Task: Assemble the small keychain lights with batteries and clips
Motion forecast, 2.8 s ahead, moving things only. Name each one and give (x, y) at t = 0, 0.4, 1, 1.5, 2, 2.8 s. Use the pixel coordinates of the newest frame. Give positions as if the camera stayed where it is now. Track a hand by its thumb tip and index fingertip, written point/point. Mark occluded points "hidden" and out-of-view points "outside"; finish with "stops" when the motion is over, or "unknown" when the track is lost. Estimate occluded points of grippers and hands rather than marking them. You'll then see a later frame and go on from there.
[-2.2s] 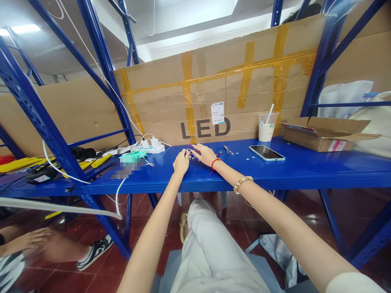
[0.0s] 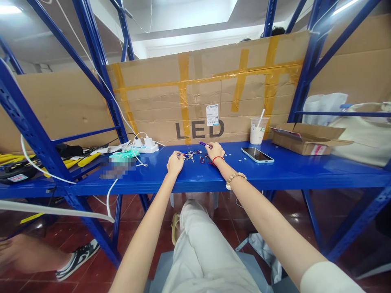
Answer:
purple keychain light: (203, 144) (216, 150) hidden hidden hidden hidden
left hand: (181, 155)/(182, 154) (180, 156)/(181, 154) (180, 161)/(185, 159) (180, 159)/(184, 154) (183, 155)/(185, 152) (190, 159)/(191, 156)
right hand: (206, 146)/(206, 145) (216, 150)/(215, 149) (216, 151)/(217, 150) (210, 147)/(209, 145) (192, 161)/(193, 160) (193, 160)/(194, 160)

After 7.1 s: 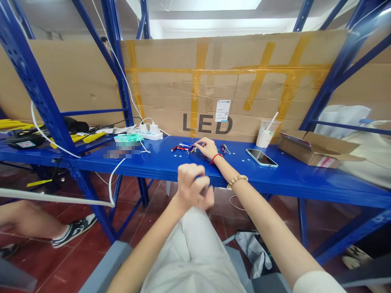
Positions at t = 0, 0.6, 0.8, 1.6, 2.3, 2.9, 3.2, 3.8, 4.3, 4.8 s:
left hand: (208, 177)/(208, 175) (189, 146)/(190, 149) (185, 145)/(188, 144) (189, 153)/(191, 154) (189, 153)/(192, 155) (189, 149)/(191, 148) (188, 148)/(191, 148) (191, 148)/(192, 147) (189, 142)/(189, 142) (189, 146)/(191, 146)
right hand: (194, 144)/(195, 145) (196, 140)/(195, 142) (196, 146)/(194, 146) (190, 154)/(191, 153) (191, 154)/(191, 154) (191, 144)/(190, 143) (188, 146)/(188, 146) (197, 144)/(194, 143) (194, 151)/(191, 149) (193, 153)/(191, 150)

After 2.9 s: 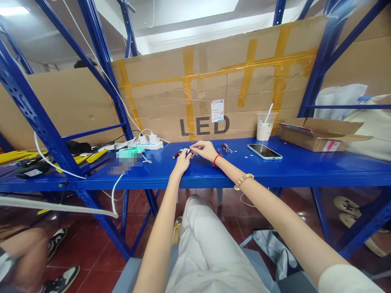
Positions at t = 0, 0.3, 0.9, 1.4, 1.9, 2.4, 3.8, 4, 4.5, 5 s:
red keychain light: hidden hidden hidden hidden hidden hidden hidden hidden (207, 143) (205, 151)
left hand: (190, 153)/(192, 152) (189, 153)/(192, 153) (191, 153)/(192, 152) (188, 147)/(189, 147) (190, 151)/(192, 151) (194, 154)/(195, 153) (191, 154)/(193, 155) (189, 155)/(192, 155) (189, 147)/(192, 151) (188, 146)/(190, 149)
right hand: (191, 148)/(190, 148) (189, 151)/(188, 151) (197, 148)/(195, 147) (195, 155)/(193, 154) (195, 157)/(192, 155) (193, 157)/(193, 157) (190, 153)/(189, 152) (189, 155)/(189, 154) (204, 143)/(202, 142) (202, 154)/(202, 154)

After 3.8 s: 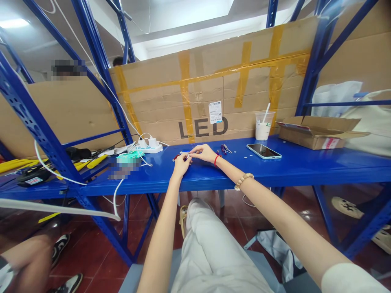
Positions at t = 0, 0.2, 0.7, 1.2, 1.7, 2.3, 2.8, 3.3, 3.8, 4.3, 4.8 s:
blue keychain light: (186, 157) (185, 157) (183, 155) (182, 155) (177, 154) (179, 154) (188, 158) stops
red keychain light: hidden hidden (206, 144) (205, 152) hidden hidden hidden hidden hidden hidden hidden
left hand: (191, 157)/(193, 157) (189, 157)/(192, 158) (189, 149)/(191, 154) (187, 149)/(189, 152) (178, 148)/(182, 152) (181, 149)/(186, 153) (193, 155)/(195, 158) (194, 154)/(196, 159) (194, 155)/(197, 159) (193, 156)/(193, 159) (192, 155)/(193, 158)
right hand: (190, 155)/(189, 154) (188, 157)/(189, 156) (203, 145)/(201, 144) (202, 156)/(201, 156) (207, 148)/(205, 145) (197, 154)/(197, 154) (199, 156)/(198, 155) (198, 156)/(197, 154) (196, 155)/(194, 153) (191, 151)/(190, 150) (192, 154)/(191, 152)

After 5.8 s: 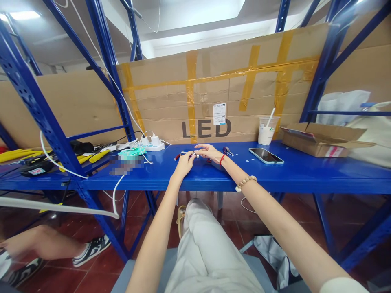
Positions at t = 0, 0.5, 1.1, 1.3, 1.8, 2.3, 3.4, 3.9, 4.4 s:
right hand: (194, 153)/(193, 148) (195, 151)/(193, 149) (195, 153)/(200, 156) (194, 155)/(200, 158) (195, 155)/(198, 159) (194, 153)/(199, 159) (196, 157)/(197, 157) (195, 156)/(197, 159) (196, 153)/(195, 154)

